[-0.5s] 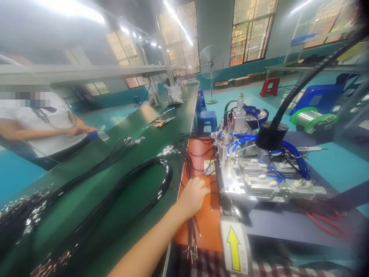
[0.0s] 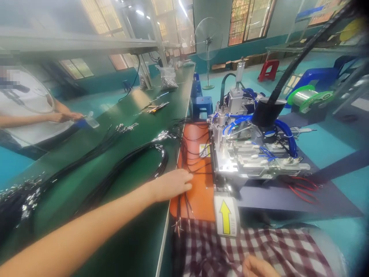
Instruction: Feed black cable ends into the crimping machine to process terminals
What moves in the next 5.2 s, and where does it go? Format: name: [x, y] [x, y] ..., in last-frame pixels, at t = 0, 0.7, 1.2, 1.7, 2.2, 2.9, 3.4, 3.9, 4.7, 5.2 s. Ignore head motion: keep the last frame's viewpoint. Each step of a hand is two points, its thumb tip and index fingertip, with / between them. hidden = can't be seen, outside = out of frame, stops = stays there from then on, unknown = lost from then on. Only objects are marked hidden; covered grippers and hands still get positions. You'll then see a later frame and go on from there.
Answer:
black cable with stripped wire ends: hidden [198, 210] [198, 216] [220, 197] [226, 202] [227, 195] [227, 194] [226, 194] [226, 190] [226, 190]
left hand: [190, 185]/[186, 193] [190, 205]/[191, 210] [189, 218]/[189, 223] [219, 198]/[222, 208] [228, 203]/[227, 211] [228, 197]/[225, 202] [227, 199]/[227, 201] [228, 196]/[227, 198] [227, 194]/[226, 194] [226, 194]/[226, 193]

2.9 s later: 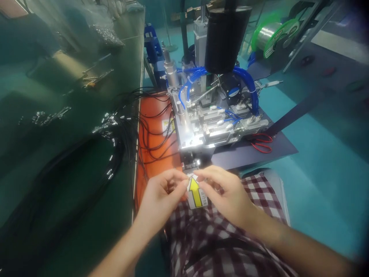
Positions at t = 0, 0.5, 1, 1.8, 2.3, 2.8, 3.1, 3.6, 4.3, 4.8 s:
left hand: [191, 181]/[190, 185] [191, 182]/[191, 183] [191, 179]/[191, 180] [189, 178]/[189, 177] [188, 178]/[190, 175] [188, 177]/[190, 175] [189, 179]/[190, 181] [189, 182]/[190, 181] [189, 182]/[190, 181] [191, 183]/[190, 185]
right hand: [202, 182]/[194, 176] [209, 186]/[197, 179] [201, 202]/[192, 185] [190, 174]/[191, 178] [191, 173]/[193, 178] [191, 176]/[194, 183] [196, 177]/[194, 180] [204, 183]/[192, 182] [193, 177]/[194, 181] [192, 176]/[193, 182]

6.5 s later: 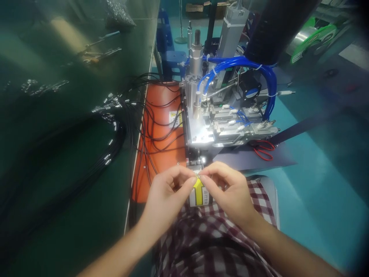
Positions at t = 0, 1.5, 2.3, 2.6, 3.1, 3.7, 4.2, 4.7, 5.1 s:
left hand: [198, 179]/[198, 181] [196, 181]/[195, 184] [196, 181]/[196, 186] [195, 181]/[195, 185] [196, 181]/[195, 185] [197, 177]/[195, 178] [192, 171]/[189, 179] [192, 171]/[188, 178] [195, 174]/[191, 181]
right hand: [203, 176]/[200, 180] [198, 178]/[200, 183] [204, 181]/[203, 183] [209, 186]/[197, 184] [201, 180]/[200, 183] [197, 173]/[199, 181] [196, 176]/[194, 178] stops

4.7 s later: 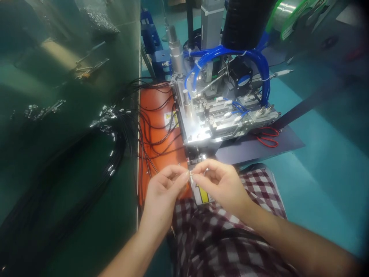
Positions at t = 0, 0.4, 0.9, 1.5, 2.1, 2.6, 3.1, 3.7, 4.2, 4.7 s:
black cable with stripped wire ends: [190, 172] [191, 175] [193, 175] [194, 166] [204, 153] [208, 158] [209, 168] [206, 164] [208, 160] [206, 157]
left hand: [190, 172]/[188, 179] [193, 174]/[191, 182] [195, 177]/[193, 182] [196, 165]/[193, 172] [206, 152]/[202, 159] [208, 160]/[205, 163] [212, 171]/[209, 174] [207, 166]/[203, 170] [207, 161]/[206, 163] [206, 158]/[203, 161]
right hand: [193, 176]/[194, 177] [195, 176]/[196, 181] [199, 173]/[198, 179] [200, 164]/[201, 171] [206, 155]/[207, 162] [210, 156]/[211, 160] [212, 166]/[215, 171] [210, 157]/[210, 162] stops

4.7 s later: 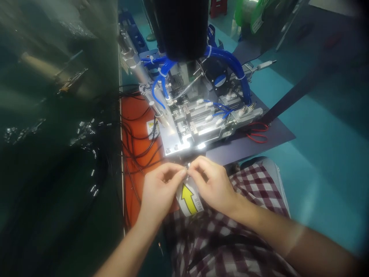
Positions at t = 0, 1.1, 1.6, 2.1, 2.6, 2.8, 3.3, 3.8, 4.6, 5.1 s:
left hand: [187, 171]/[185, 174] [186, 172]/[183, 174] [185, 171]/[183, 172] [184, 172]/[182, 174] [184, 173]/[183, 176] [184, 173]/[182, 177] [180, 172]/[178, 178] [182, 174]/[182, 173] [177, 172]/[180, 172] [178, 172]/[181, 169]
right hand: [190, 170]/[191, 176] [187, 172]/[187, 176] [187, 172]/[187, 175] [189, 171]/[183, 170] [187, 173]/[181, 169] [184, 172]/[182, 172] [185, 166]/[182, 170] [186, 169]/[184, 173] [190, 161]/[189, 163] [191, 166]/[193, 170]

